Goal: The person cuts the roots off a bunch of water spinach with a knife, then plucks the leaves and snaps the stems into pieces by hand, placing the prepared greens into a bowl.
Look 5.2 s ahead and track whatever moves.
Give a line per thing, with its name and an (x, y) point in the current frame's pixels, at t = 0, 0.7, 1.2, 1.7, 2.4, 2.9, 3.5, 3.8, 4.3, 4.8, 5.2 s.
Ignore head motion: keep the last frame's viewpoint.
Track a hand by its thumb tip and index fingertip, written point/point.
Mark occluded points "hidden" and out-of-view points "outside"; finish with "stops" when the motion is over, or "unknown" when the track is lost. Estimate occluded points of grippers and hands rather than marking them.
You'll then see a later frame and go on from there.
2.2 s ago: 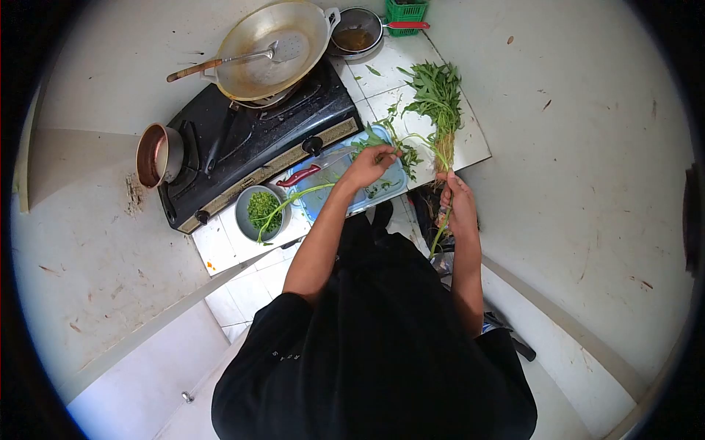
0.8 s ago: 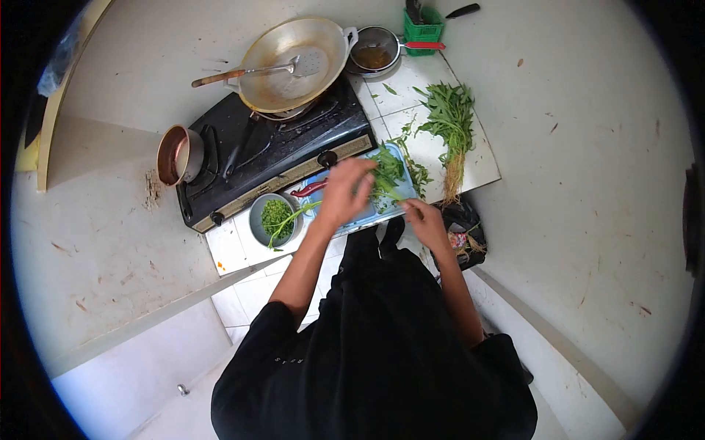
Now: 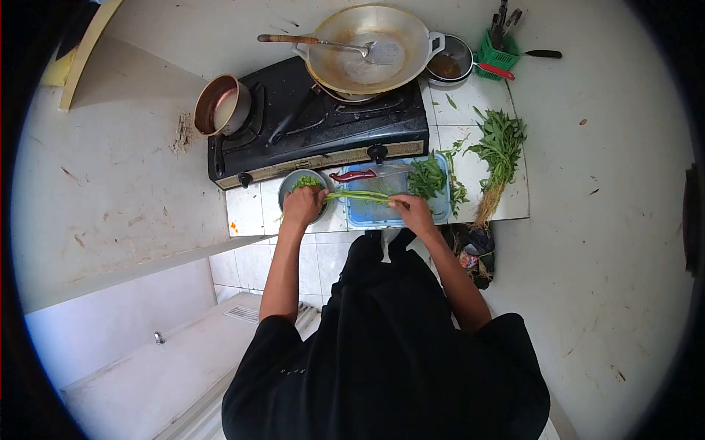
red-handled kitchen knife: (374, 173) (374, 173) (374, 173) (362, 173) (372, 172) (424, 225) (427, 200) (425, 201) (406, 209) (419, 197) (417, 198)
water spinach stalk: (363, 196) (366, 196) (358, 188) (334, 193) (323, 193) (358, 185) (371, 190) stops
left hand: (328, 191)/(320, 193) (365, 196)/(366, 189) (360, 188)/(361, 180) (356, 197)/(359, 190) (351, 200)/(354, 192) (354, 187)/(356, 185) (365, 195)/(367, 188) (371, 188)/(373, 182) stops
right hand: (392, 202)/(391, 197) (421, 205)/(421, 197) (428, 209)/(421, 198) (358, 166)/(360, 168) (366, 162)/(363, 171) (417, 225)/(412, 228) (423, 208)/(420, 212) (421, 212)/(421, 216) (411, 226)/(417, 224) (420, 212)/(426, 213) (420, 212)/(425, 211)

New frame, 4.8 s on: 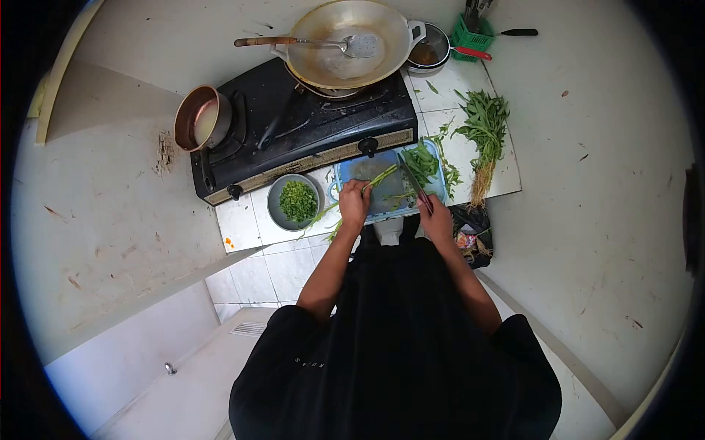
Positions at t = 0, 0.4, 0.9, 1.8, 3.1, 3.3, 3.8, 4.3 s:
red-handled kitchen knife: (415, 185) (414, 186) (394, 197) (388, 199) (429, 203) (437, 204) (448, 199) (439, 200)
left hand: (370, 185)/(368, 180) (371, 182)/(369, 177) (369, 184)/(367, 178) (368, 185)/(366, 182) (398, 173)/(390, 160) (402, 176)/(393, 164) (418, 192)/(414, 182) (365, 184)/(359, 173)
right hand: (419, 199)/(424, 199) (418, 199)/(423, 197) (405, 210)/(410, 207) (396, 216)/(403, 213) (433, 224)/(439, 223) (439, 222)/(445, 220) (448, 218)/(453, 217) (441, 217)/(447, 216)

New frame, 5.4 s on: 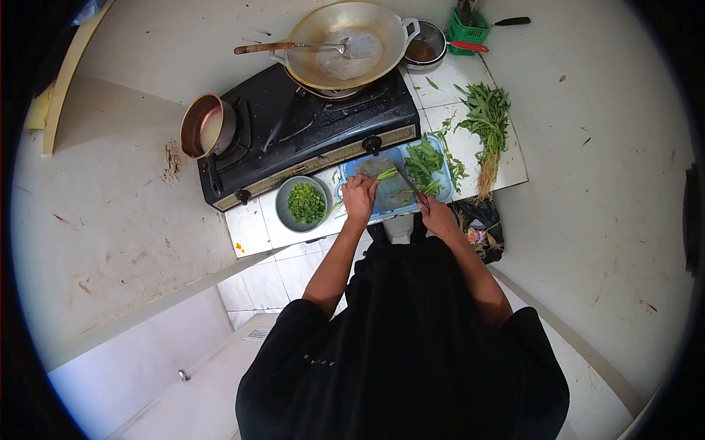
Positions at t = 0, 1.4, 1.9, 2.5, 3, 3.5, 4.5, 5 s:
red-handled kitchen knife: (413, 187) (393, 200) (389, 200) (388, 195) (422, 196) (446, 194) (435, 186) (413, 189)
water spinach stalk: (373, 180) (368, 185) (366, 186) (366, 187) (357, 169) (359, 168) (374, 179) (376, 179)
left hand: (377, 180)/(375, 175) (370, 186)/(368, 181) (369, 186)/(368, 182) (370, 187)/(368, 182) (379, 164)/(378, 158) (396, 181)/(396, 170) (373, 181)/(373, 175) (375, 177)/(373, 177)
right hand: (420, 202)/(427, 198) (405, 216)/(412, 211) (399, 217)/(407, 213) (394, 212)/(403, 207) (425, 212)/(432, 210) (446, 211)/(452, 209) (441, 207)/(446, 204) (423, 207)/(429, 204)

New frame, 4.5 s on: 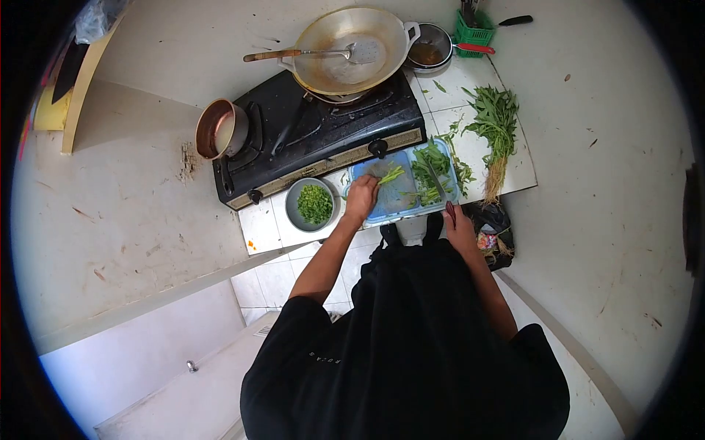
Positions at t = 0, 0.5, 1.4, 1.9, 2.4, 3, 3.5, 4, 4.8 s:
red-handled kitchen knife: (439, 189) (417, 192) (421, 184) (411, 189) (408, 192) (400, 200) (402, 202) (417, 212) (436, 207)
water spinach stalk: (380, 181) (382, 181) (382, 179) (378, 185) (381, 183) (382, 183) (382, 183) (377, 167) (365, 175)
left hand: (379, 184)/(379, 178) (381, 180)/(379, 179) (377, 178)/(379, 175) (360, 174)/(362, 169) (378, 186)/(377, 183) (379, 187)/(378, 186) (379, 187)/(376, 185) (378, 166)/(375, 162) (399, 177)/(395, 168)
right hand: (445, 210)/(451, 208) (427, 210)/(433, 208) (423, 197)/(430, 193) (420, 203)/(426, 199) (416, 207)/(423, 203) (410, 216)/(417, 212) (411, 218)/(418, 215) (426, 230)/(431, 227) (441, 226)/(446, 225)

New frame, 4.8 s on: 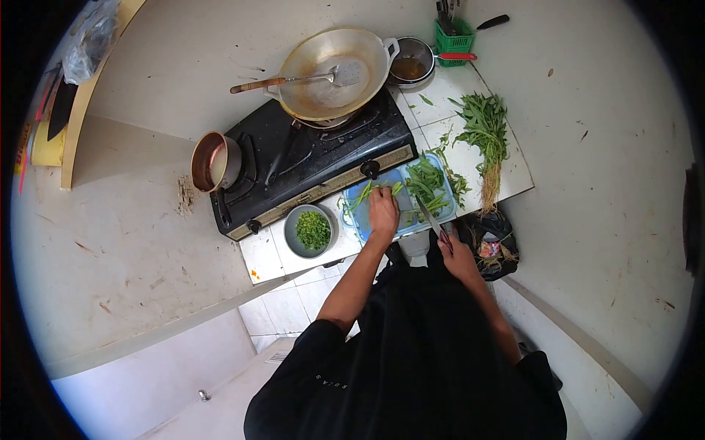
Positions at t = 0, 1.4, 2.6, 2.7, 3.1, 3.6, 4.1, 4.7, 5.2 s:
red-handled kitchen knife: (433, 222) (358, 206) (348, 218) (347, 219) (350, 221) (358, 227) (354, 225) (349, 222) (356, 217)
left hand: (393, 196)/(389, 187) (360, 228)/(362, 215) (345, 236)/(346, 240) (345, 237)/(345, 240) (348, 237)/(350, 242) (355, 240)/(366, 250) (351, 238)/(361, 249) (349, 237)/(359, 248) (354, 232)/(353, 236)
right hand: (440, 240)/(445, 239) (369, 229)/(369, 220) (370, 200)/(368, 189) (374, 201)/(370, 191) (383, 206)/(375, 192) (370, 203)/(375, 192) (376, 202)/(376, 193) stops

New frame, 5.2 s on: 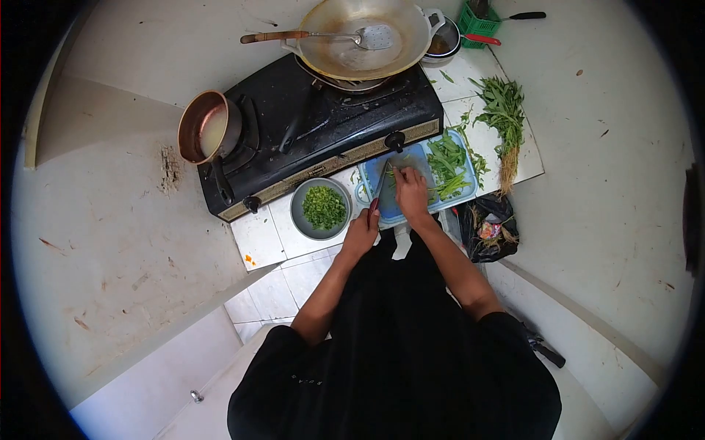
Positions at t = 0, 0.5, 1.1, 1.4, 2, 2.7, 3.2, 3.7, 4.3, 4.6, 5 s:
red-handled kitchen knife: (378, 192) (376, 194) (378, 194) (379, 194) (376, 195) (379, 193) (380, 191) (380, 190) (393, 189) (406, 182) (430, 177)
left hand: (377, 209)/(373, 214) (375, 211)/(372, 216) (376, 207)/(374, 213) (375, 208)/(382, 218) (374, 209)/(376, 214) (375, 210)/(374, 213) (376, 203)/(373, 207) (377, 202)/(374, 207) (387, 207)/(386, 211) (401, 205)/(404, 203) (402, 181)/(385, 178)
right hand: (399, 179)/(396, 166) (400, 175)/(396, 169) (395, 178)/(394, 170) (392, 177)/(393, 170) (389, 179)/(391, 168) (397, 179)/(391, 170) (398, 182)/(392, 170) (400, 185)/(394, 172) (406, 183)/(404, 178) (403, 191)/(402, 192) (431, 190)/(428, 186)

